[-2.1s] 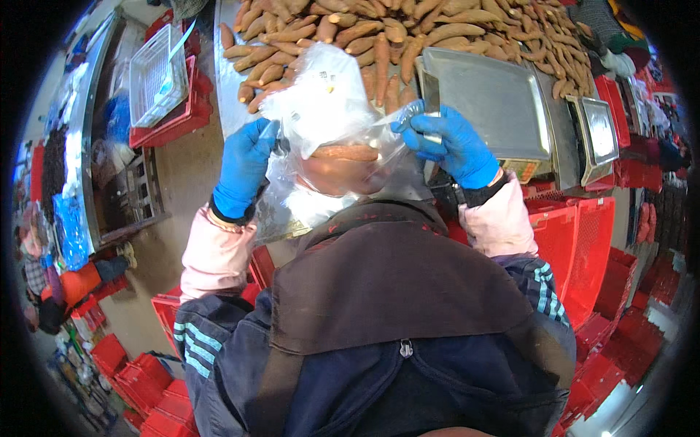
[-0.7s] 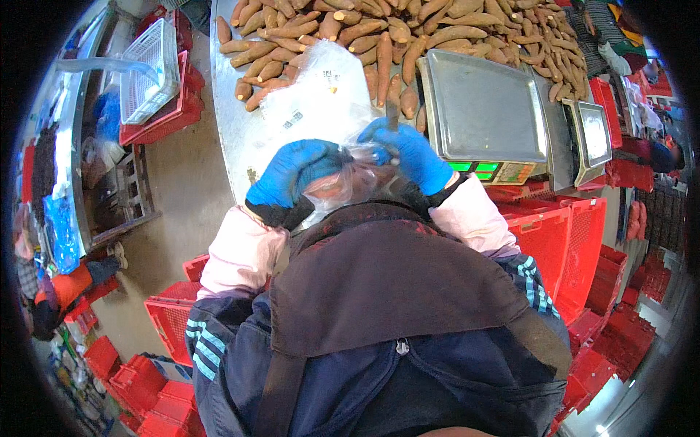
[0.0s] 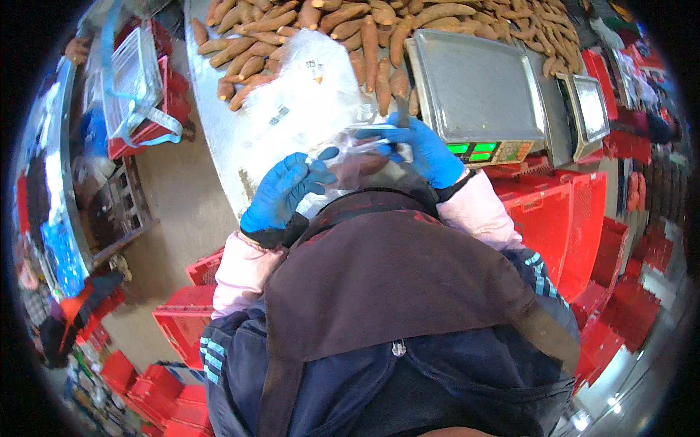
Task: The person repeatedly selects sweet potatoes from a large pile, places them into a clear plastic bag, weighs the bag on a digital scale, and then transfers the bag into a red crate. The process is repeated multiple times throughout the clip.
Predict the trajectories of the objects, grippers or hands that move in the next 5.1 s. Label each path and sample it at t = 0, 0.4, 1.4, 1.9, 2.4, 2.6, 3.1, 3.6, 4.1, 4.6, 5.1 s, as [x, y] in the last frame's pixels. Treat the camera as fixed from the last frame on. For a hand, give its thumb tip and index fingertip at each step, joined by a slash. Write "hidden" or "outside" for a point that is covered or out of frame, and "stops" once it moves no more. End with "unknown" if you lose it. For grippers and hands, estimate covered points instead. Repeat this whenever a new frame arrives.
clear bag filled with sweet potatoes: [354, 164] [339, 183] [313, 177] [560, 232] [491, 226] [492, 226] hidden hidden hidden hidden hidden
small knife: [402, 120] [377, 126] [315, 143] [583, 257] hidden hidden hidden hidden hidden hidden hidden
clear plastic bag with label: hidden hidden hidden hidden hidden hidden [304, 189] [291, 197] [311, 174] [267, 171] [204, 182]
stack of clear plastic bags: [301, 104] [301, 104] [301, 104] [301, 104] [301, 104] [301, 104] [301, 104] [301, 104] [301, 104] [320, 107] [318, 174]
left hand: [298, 167]/[315, 164] [318, 184]/[334, 171] [291, 146]/[305, 147] [322, 124]/[340, 119] [391, 163]/[397, 162] [348, 154]/[355, 152] [267, 176]/[271, 169] [235, 215]/[243, 206] [315, 182]/[311, 170] [205, 221]/[223, 183] [174, 228]/[182, 196]
right hand: [386, 132]/[372, 133] [330, 158]/[324, 155] [323, 161]/[321, 146] [574, 248]/[571, 243] [490, 242]/[489, 241] [511, 238]/[508, 238] [508, 152]/[498, 140] [329, 161]/[323, 150] [332, 155]/[314, 142] [364, 134]/[365, 123] [356, 183]/[344, 173]

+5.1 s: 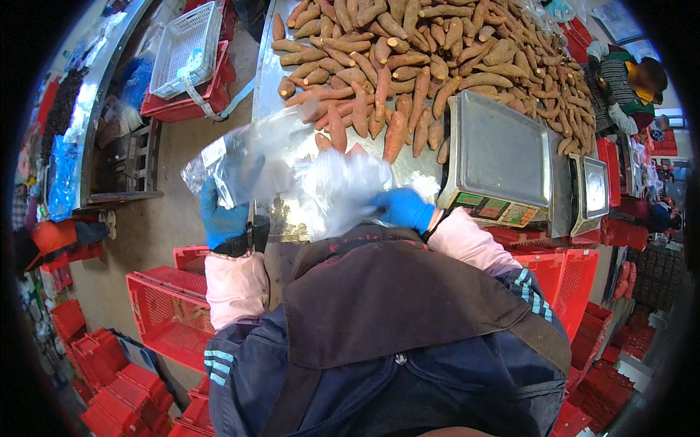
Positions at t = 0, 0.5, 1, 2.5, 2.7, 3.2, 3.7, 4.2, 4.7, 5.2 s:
clear plastic bag with label: [249, 153] [364, 120] [328, 133] [367, 141] [362, 155] [359, 130] [355, 148] [372, 144] [354, 128] [378, 115]
stack of clear plastic bags: [345, 191] [360, 193] stops
brown sweet potato: hidden hidden hidden hidden hidden [426, 28] [365, 145] [375, 134] [355, 124] [372, 119]
brown sweet potato: hidden hidden hidden hidden hidden hidden [436, 26] [443, 18] [354, 110] [375, 106]
left hand: [203, 183]/[223, 157] [319, 149]/[326, 144] [278, 150]/[304, 130] [341, 137]/[346, 118] [305, 146]/[316, 144] [300, 114]/[311, 114] [315, 109]/[330, 112] [315, 121]/[327, 121] [316, 91]/[334, 95] [340, 100]/[353, 97]
right hand: [376, 210]/[367, 198] [422, 156]/[415, 150] [407, 123]/[380, 142] [385, 118]/[398, 119] [404, 74]/[400, 69] [421, 31]/[418, 36] [377, 149]/[375, 136] [436, 25]/[440, 29] [384, 144]/[379, 123] [406, 36]/[410, 30]

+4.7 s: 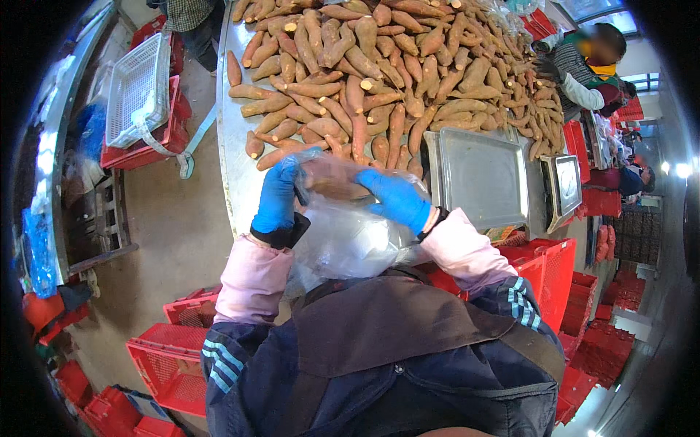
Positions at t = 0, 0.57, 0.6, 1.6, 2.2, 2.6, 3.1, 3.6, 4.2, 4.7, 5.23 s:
small knife: hidden [391, 63] [385, 55] [393, 193] [394, 193] [395, 193] [395, 194] [521, 174] hidden hidden hidden
clear plastic bag with label: [337, 191] [366, 188] [366, 188] [348, 193] [346, 214] [352, 211] [346, 197] [407, 168] [494, 184] [499, 181] [515, 186]
brown sweet potato: [339, 190] [361, 193] [362, 194] [349, 204] [348, 215] [358, 210] [348, 209] [421, 209] [497, 201] stops
brown sweet potato: [334, 172] [365, 186] [367, 187] [352, 196] [356, 203] [359, 209] hidden hidden [507, 196] stops
tapered brown sweet potato: [363, 63] [363, 63] [362, 63] [348, 188] [353, 203] [351, 201] hidden hidden hidden hidden hidden
long thin reddish sweet potato: hidden hidden hidden [360, 139] [358, 124] [410, 115] [350, 196] [467, 212] [522, 198] stops
plump reddish sweet potato: hidden hidden hidden hidden hidden hidden hidden hidden hidden [306, 129] [351, 150]
left hand: [292, 159]/[311, 157] [324, 175]/[335, 166] [327, 176]/[339, 168] [299, 163]/[309, 158] [317, 204]/[328, 188] [301, 205]/[305, 181] [291, 203]/[295, 169] [398, 97]/[416, 45] [491, 151]/[494, 146] [308, 148]/[324, 137] [350, 175]/[346, 151]
right hand: [367, 199]/[360, 178] [382, 78]/[384, 67] [375, 60]/[383, 50] [395, 203]/[397, 189] [347, 135]/[362, 125] [414, 151]/[401, 127] [394, 205]/[388, 186] [510, 182]/[515, 171] [531, 213]/[529, 208] [543, 229]/[545, 220] [516, 227]/[511, 216]

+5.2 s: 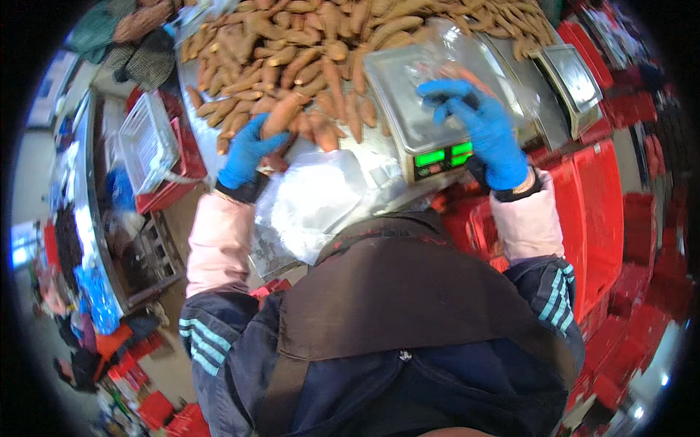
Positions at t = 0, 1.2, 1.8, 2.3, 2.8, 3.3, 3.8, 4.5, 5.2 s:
small knife: hidden hidden hidden hidden [402, 157] [472, 84] hidden hidden [516, 63]
clear plastic bag with label: [465, 79] [465, 79] [465, 79] [465, 79] [465, 79] [454, 86] [458, 94] [447, 89] [468, 88]
brown sweet potato: [453, 99] [453, 99] [453, 99] [453, 99] [453, 99] [453, 99] [453, 99] [455, 103] [475, 102]
long thin reddish sweet potato: [465, 76] [465, 76] [465, 76] [465, 76] [465, 76] [465, 76] [465, 76] [458, 75] [444, 74]
plump reddish sweet potato: [281, 115] [283, 189] [296, 186] [339, 154] [370, 164] [452, 75] [457, 90] [449, 89] hidden
left hand: [282, 135]/[277, 118] [265, 186]/[276, 168] [288, 178]/[311, 177] [348, 169]/[347, 163] [348, 154]/[358, 149] [432, 53]/[432, 53] [408, 79]/[407, 52] [389, 76]/[380, 69] [470, 60]/[477, 59]
right hand: [448, 109]/[430, 97] [265, 149]/[269, 158] [292, 135]/[291, 137] [359, 129]/[353, 120] [407, 170]/[404, 150] [472, 92]/[474, 77] [509, 93]/[498, 85] [493, 99]/[513, 85] [502, 66]/[490, 65]

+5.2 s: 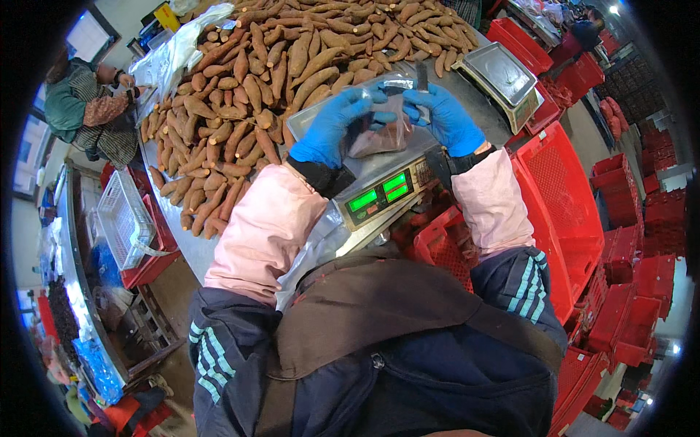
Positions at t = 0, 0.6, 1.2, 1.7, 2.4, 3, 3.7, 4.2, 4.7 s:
small knife: [422, 83] [402, 104] [424, 108] [426, 113] [421, 100] [490, 135] [564, 192] [517, 266] [555, 182]
clear plastic bag with label: [378, 126] [356, 131] [380, 141] [376, 139] [382, 138] [372, 139] [495, 188] [492, 268] [468, 258]
brown sweet potato: [380, 140] [380, 148] [381, 154] [380, 150] [383, 149] hidden hidden hidden hidden
long thin reddish sweet potato: [359, 117] [340, 121] [358, 120] [370, 119] [377, 123] [383, 126] [508, 173] hidden hidden
left hand: [368, 99]/[378, 95] [398, 121]/[406, 127] [364, 126]/[363, 130] [340, 116]/[343, 122] [358, 106]/[369, 112] [338, 127]/[346, 128] [312, 132]/[328, 133] [307, 168]/[318, 168] [162, 230]/[172, 217]
right hand: [408, 92]/[398, 94] [393, 107]/[382, 111] [413, 121]/[410, 122] [415, 115]/[412, 119] [402, 98]/[395, 105] [401, 113]/[402, 109] [548, 192]/[533, 191] [514, 263]/[506, 267] [536, 175]/[525, 172]

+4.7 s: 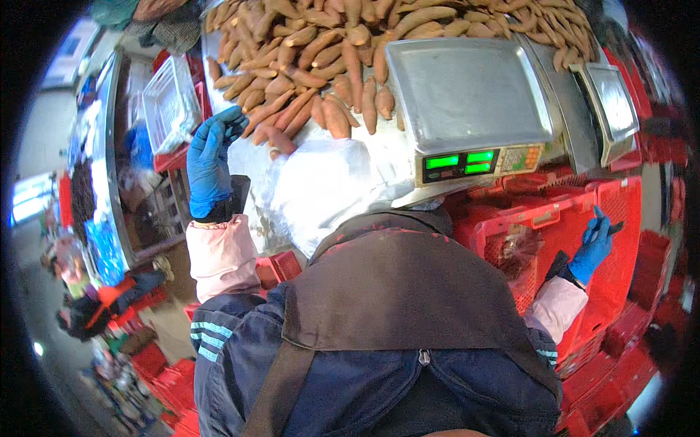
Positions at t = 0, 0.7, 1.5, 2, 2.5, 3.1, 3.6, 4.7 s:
small knife: [614, 229] hidden hidden hidden [374, 98] [366, 113] hidden [366, 117]
clear plastic bag with label: hidden [313, 179] [313, 160] [306, 148] [329, 102] [317, 158] [324, 146] [318, 145]
left hand: [226, 123]/[240, 111] [276, 196]/[276, 185] [223, 170]/[233, 162] [243, 163]/[249, 147] [259, 144]/[259, 133] [259, 179]/[260, 168] [291, 170]/[285, 173] [315, 168]/[295, 132]
right hand: [602, 213]/[594, 204] [346, 172]/[351, 167] [361, 166]/[357, 158] [346, 153]/[347, 145] [351, 111]/[339, 112] [344, 125]/[345, 132] [382, 106]/[383, 107] [351, 130]/[359, 124]

